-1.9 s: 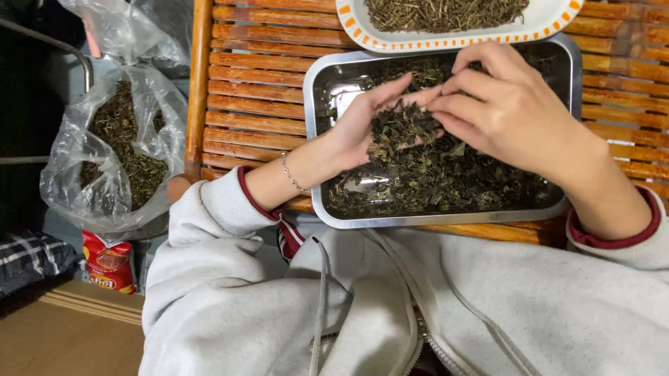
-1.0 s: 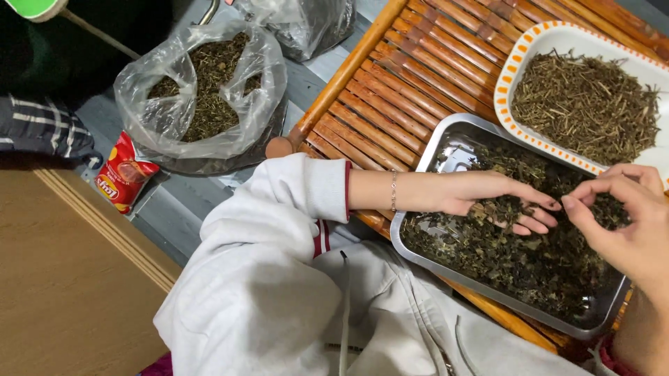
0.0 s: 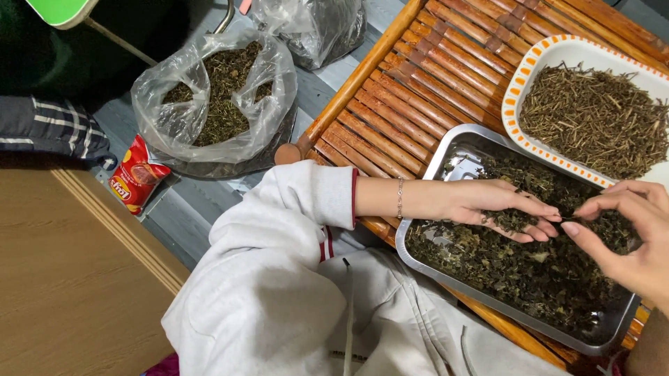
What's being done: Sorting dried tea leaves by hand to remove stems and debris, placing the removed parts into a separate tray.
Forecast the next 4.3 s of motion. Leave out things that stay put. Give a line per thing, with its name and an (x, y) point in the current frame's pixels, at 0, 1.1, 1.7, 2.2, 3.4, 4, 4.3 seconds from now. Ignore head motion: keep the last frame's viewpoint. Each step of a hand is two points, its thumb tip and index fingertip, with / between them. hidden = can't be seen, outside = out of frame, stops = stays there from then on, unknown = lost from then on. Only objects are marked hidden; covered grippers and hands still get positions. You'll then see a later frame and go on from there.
handful of dried tea leaves: (510, 219) (522, 199) (512, 206) (511, 208) (519, 209) stops
left hand: (553, 211)/(560, 225) (555, 179)/(583, 188) (537, 162)/(576, 199) (543, 170)/(569, 205) (543, 166)/(580, 200) (552, 172)/(586, 208) (553, 176)/(579, 201)
right hand: (572, 226)/(583, 214) (629, 188)/(636, 186) (540, 219)/(548, 208) (539, 219)/(536, 209) (553, 209)/(567, 209) (554, 210)/(571, 214) (592, 209)/(601, 210)

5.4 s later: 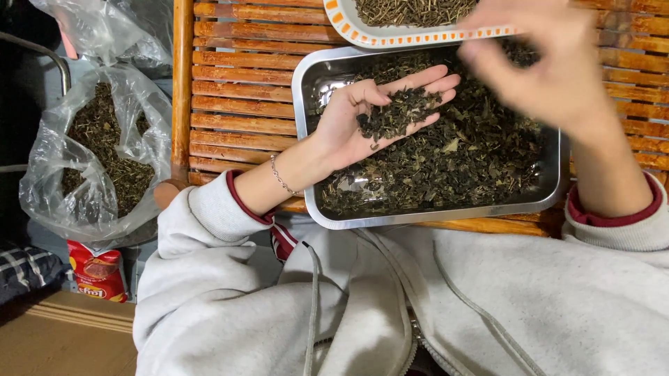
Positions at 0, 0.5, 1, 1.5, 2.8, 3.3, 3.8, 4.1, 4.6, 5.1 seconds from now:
handful of dried tea leaves: (397, 114) (388, 116) (391, 114) (388, 116) (391, 112) (384, 115) (379, 118) (379, 118) (398, 105) (397, 109)
left hand: (389, 102)/(441, 73) (379, 95)/(433, 74) (376, 89)/(435, 71) (375, 89)/(433, 72) (374, 93)/(439, 64) (377, 89)/(428, 70) (379, 94)/(427, 78) (385, 92)/(419, 88) (387, 113)/(435, 74) (386, 104)/(438, 70)

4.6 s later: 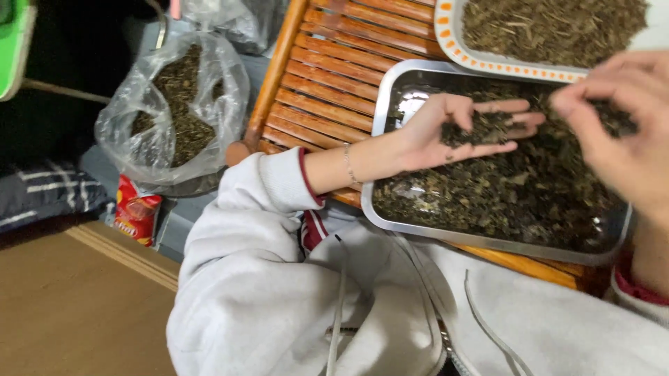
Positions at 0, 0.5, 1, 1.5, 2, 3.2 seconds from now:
handful of dried tea leaves: (481, 128) (481, 131) (461, 131) (471, 133) (457, 144) (452, 150)
left hand: (472, 133)/(525, 109) (477, 123)/(530, 105) (466, 117)/(530, 99) (463, 115)/(532, 99) (465, 124)/(526, 117) (452, 148)/(508, 134)
right hand: (561, 93)/(567, 96) (570, 79)/(568, 77) (470, 153)/(477, 143) (492, 147)/(505, 140) (476, 137)/(490, 134) (470, 160)/(479, 149)

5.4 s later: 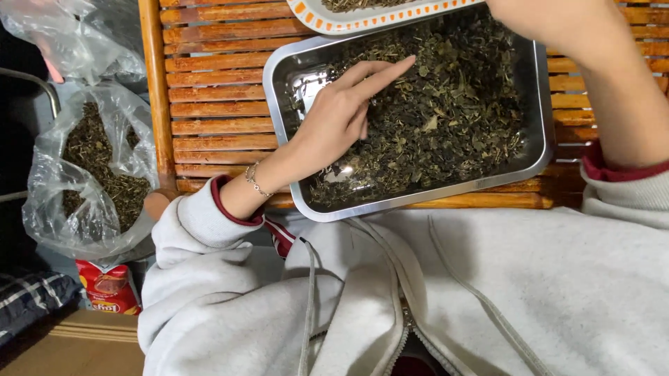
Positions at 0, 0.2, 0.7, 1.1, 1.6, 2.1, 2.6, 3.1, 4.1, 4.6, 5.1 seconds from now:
handful of dried tea leaves with a pale leaf: hidden hidden hidden hidden hidden (357, 127) (356, 102) (364, 104) (357, 105) (355, 98) (352, 100)
left hand: (357, 100)/(408, 64) (359, 95)/(401, 45) (354, 74)/(377, 27) (339, 71)/(370, 32) (337, 68)/(371, 41) (342, 54)/(374, 28) (357, 80)/(378, 83) (362, 75)/(379, 80) (368, 67)/(390, 73) (357, 53)/(411, 59) (355, 50)/(406, 56)
right hand: (457, 46)/(454, 27) (436, 122)/(417, 61) (379, 180)/(362, 87) (344, 160)/(353, 87) (326, 166)/(318, 120) (345, 148)/(343, 125) (335, 119)/(328, 97) (351, 114)/(338, 93) (367, 110)/(365, 90) (341, 127)/(341, 112) (344, 125)/(350, 109)

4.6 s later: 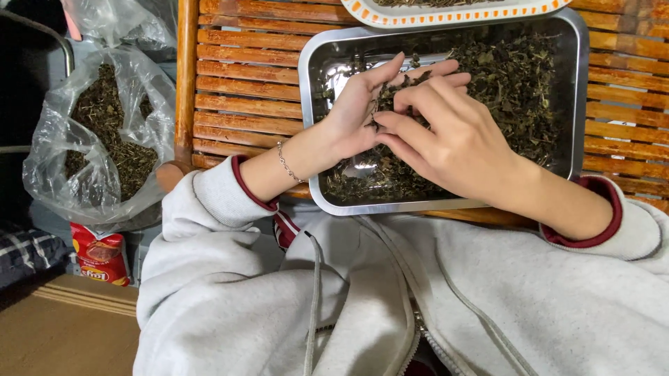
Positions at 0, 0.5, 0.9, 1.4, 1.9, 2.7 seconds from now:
left hand: (406, 54)/(458, 68) (406, 52)/(453, 65) (406, 52)/(456, 72) (382, 38)/(457, 78) (403, 48)/(415, 82) (421, 79)/(436, 61)
right hand: (381, 127)/(385, 112) (383, 125)/(392, 110) (380, 111)/(382, 107) (378, 116)/(384, 115) (401, 99)/(404, 97) (440, 57)/(444, 49)

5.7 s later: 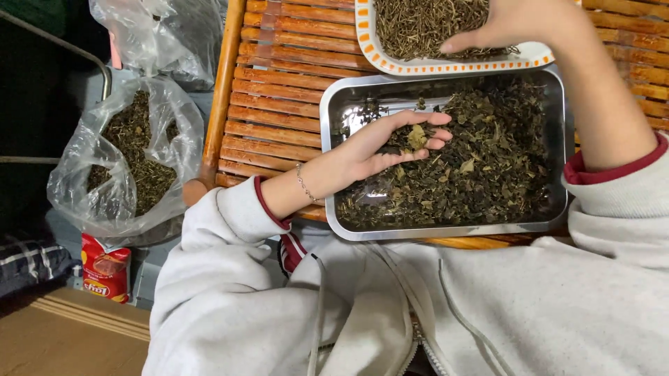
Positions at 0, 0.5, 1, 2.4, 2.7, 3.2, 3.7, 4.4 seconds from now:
handful of dried tea leaves with a pale leaf: (408, 139) (411, 139) (409, 134) (411, 128) (413, 131) (413, 133) (413, 129) (414, 126)
pile of brown tea stems: hidden hidden (444, 4) (418, 23) (428, 18) (444, 23) stops
left hand: (418, 115)/(444, 119) (422, 117)/(448, 120) (427, 112)/(450, 116) (428, 107)/(452, 108) (430, 109)/(455, 112) (430, 114)/(454, 115) (427, 107)/(453, 107) (411, 89)/(452, 96)

